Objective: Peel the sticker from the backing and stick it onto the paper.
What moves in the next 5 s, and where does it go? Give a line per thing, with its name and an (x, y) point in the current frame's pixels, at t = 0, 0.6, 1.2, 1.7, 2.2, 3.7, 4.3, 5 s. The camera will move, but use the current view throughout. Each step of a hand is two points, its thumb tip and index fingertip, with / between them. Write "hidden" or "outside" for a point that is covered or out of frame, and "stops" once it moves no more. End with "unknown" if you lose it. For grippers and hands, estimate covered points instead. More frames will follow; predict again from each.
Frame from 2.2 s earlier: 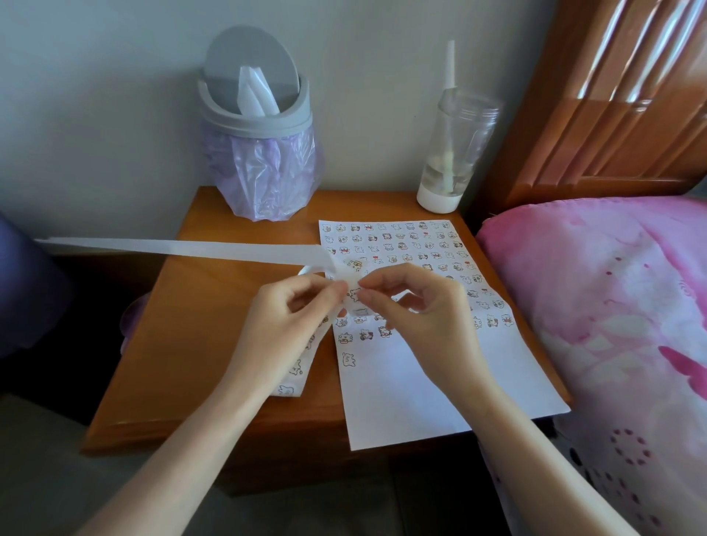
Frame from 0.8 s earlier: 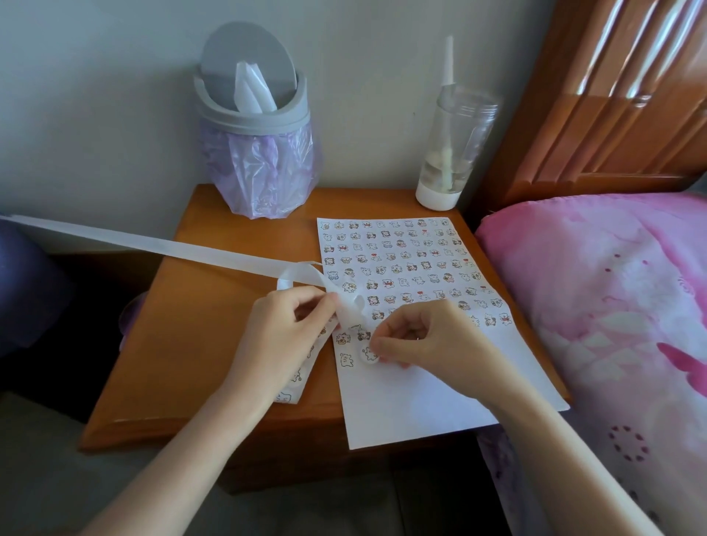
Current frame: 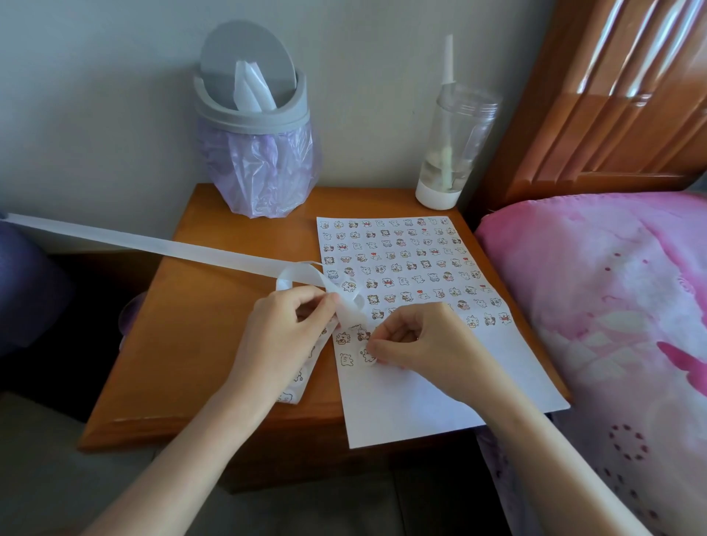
small cartoon sticker: hidden hidden hidden hidden (356, 309) (389, 345) (387, 351) hidden
left hand: (338, 292)/(342, 302) (337, 293)/(340, 300) (337, 294)/(341, 302) (337, 293)/(341, 300) (329, 273)/(343, 279) (344, 296)/(352, 304) (344, 297)/(350, 302) (344, 302)/(347, 310)
right hand: (366, 346)/(371, 348) (365, 345)/(370, 349) (365, 347)/(370, 344) (365, 342)/(381, 327) (365, 303)/(370, 296) (386, 338)/(388, 338) (384, 343)/(386, 341) (370, 347)/(393, 325)

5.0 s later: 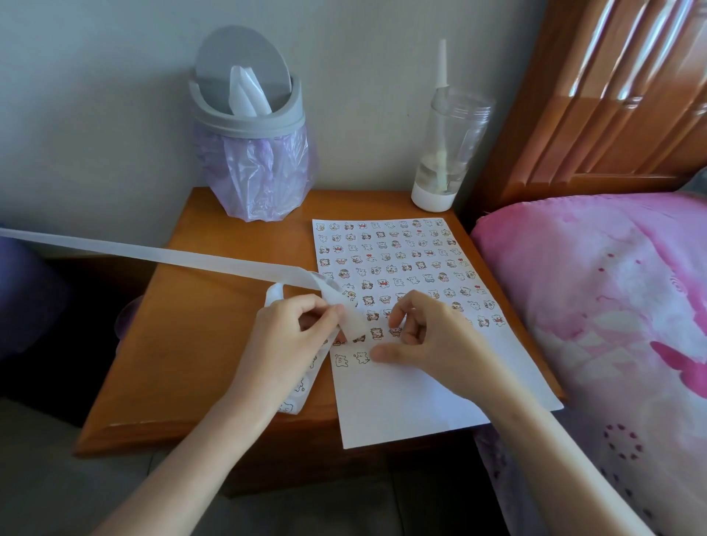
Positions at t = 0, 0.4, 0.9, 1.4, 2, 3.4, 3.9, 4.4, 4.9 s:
long sticker backing strip: (337, 297) (336, 294) (337, 285) (335, 281) (338, 288) (340, 296) stops
small cartoon sticker: hidden hidden (358, 313) (355, 311) (368, 317) (402, 350) stops
left hand: (340, 305)/(342, 312) (340, 302)/(342, 319) (328, 274)/(343, 290) (351, 290)/(358, 309) (346, 296)/(350, 314) (350, 307)/(355, 318) stops
right hand: (366, 349)/(389, 327) (371, 348)/(387, 328) (365, 309)/(362, 297) (364, 307)/(355, 297) (374, 308)/(375, 313) (399, 337)/(400, 339) (397, 338)/(401, 336) (395, 342)/(405, 329) (388, 339)/(407, 328)

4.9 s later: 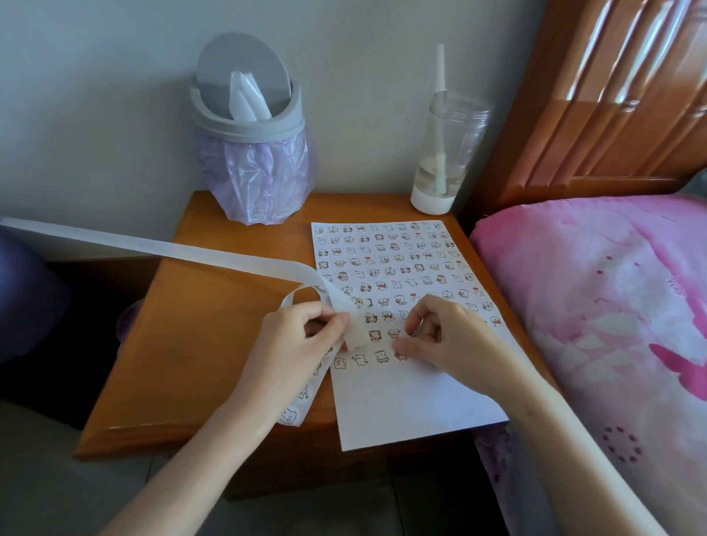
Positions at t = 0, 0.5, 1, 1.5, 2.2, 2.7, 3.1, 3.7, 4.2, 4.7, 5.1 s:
small cartoon sticker: hidden hidden (361, 322) (361, 323) (364, 322) (364, 320) (370, 321) (422, 343) (421, 347) stops
left hand: (349, 313)/(352, 324) (341, 292)/(351, 305) (339, 278)/(363, 308) (354, 293)/(365, 314) (356, 299)/(365, 312) (352, 294)/(365, 311) (350, 297)/(360, 318) (347, 309)/(355, 315) stops
right hand: (387, 341)/(406, 331) (376, 315)/(378, 311) (369, 317)/(360, 309) (365, 320)/(362, 310) (369, 317)/(365, 312) (365, 319)/(361, 310) (368, 317)/(368, 317) (417, 335)/(416, 335) (413, 341)/(413, 338) (407, 348)/(413, 341) (406, 342)/(422, 324)

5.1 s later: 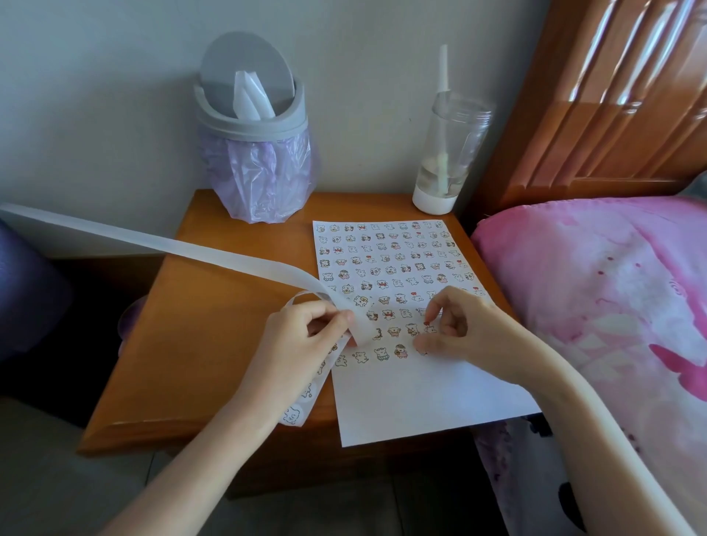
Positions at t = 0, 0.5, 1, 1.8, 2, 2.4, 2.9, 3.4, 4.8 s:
long sticker backing strip: (342, 304) (343, 303) (347, 295) (349, 290) (348, 290) (349, 296) stops
small cartoon sticker: hidden hidden hidden (366, 321) (375, 319) (446, 334) (439, 345) (437, 346) hidden
left hand: (351, 311)/(357, 316) (352, 310)/(357, 317) (336, 280)/(353, 300) (362, 302)/(364, 312) (358, 302)/(363, 314) (356, 310)/(364, 321) stops
right hand: (408, 341)/(423, 323) (407, 336)/(422, 325) (366, 316)/(367, 300) (368, 313)/(367, 310) (380, 310)/(379, 310) (444, 326)/(443, 328) (431, 336)/(432, 335) (432, 338)/(434, 337) (410, 340)/(441, 320)

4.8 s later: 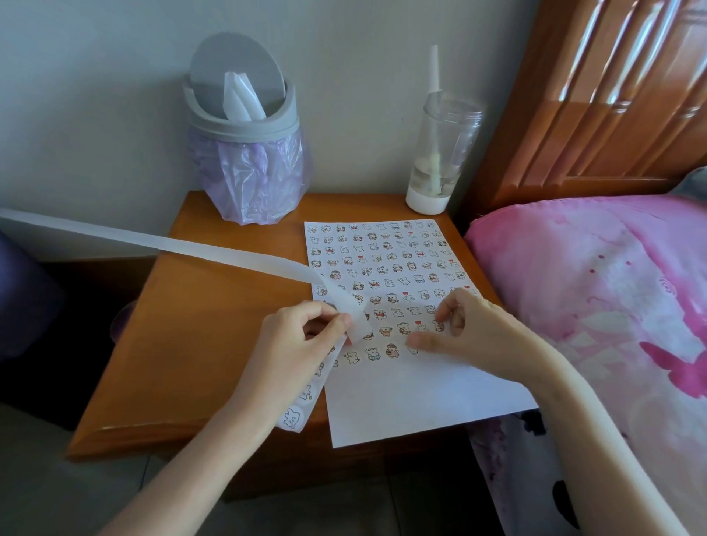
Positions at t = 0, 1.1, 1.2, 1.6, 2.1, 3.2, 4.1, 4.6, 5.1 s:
long sticker backing strip: (342, 300) (345, 279) (345, 280) (350, 286) (347, 294) (347, 298) (347, 301) (348, 302) (343, 281)
small cartoon sticker: hidden (365, 312) (365, 314) (367, 322) (444, 317) (450, 341) (447, 344) hidden hidden
left hand: (349, 315)/(352, 323) (358, 299)/(362, 308) (359, 303)/(362, 308) (363, 306)/(364, 311) (354, 312)/(360, 318) (354, 317)/(359, 322) (356, 322)/(359, 328) (355, 323)/(360, 327) (343, 293)/(353, 301)
right hand: (403, 340)/(434, 320) (370, 305)/(364, 296) (369, 307)/(360, 299) (367, 312)/(366, 310) (441, 306)/(438, 307) (440, 333)/(444, 336) (430, 339)/(447, 316) (429, 338)/(447, 318) (386, 297)/(380, 283)

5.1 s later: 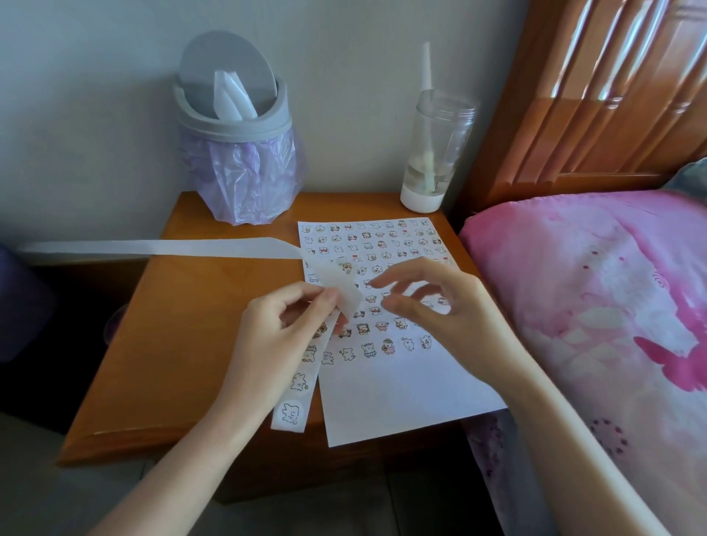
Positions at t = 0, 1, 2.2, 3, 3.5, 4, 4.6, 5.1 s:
long sticker backing strip: (337, 281) (337, 264) (335, 276) (345, 289) stops
small cartoon sticker: hidden (349, 295) (376, 296) (467, 329) (464, 335) (462, 337) (461, 340) hidden
left hand: (337, 293)/(347, 300) (342, 287)/(350, 292) (338, 293)/(346, 297) (349, 322)/(351, 328) (348, 321)/(350, 326) (348, 322)/(350, 327) (348, 325)/(347, 332) (348, 325)/(348, 333)
right hand: (380, 296)/(374, 282) (354, 286)/(360, 274) (384, 292)/(385, 294) (465, 322)/(463, 327) (458, 328)/(458, 332) (453, 329)/(456, 332) (446, 337)/(458, 330) (448, 336)/(459, 315)

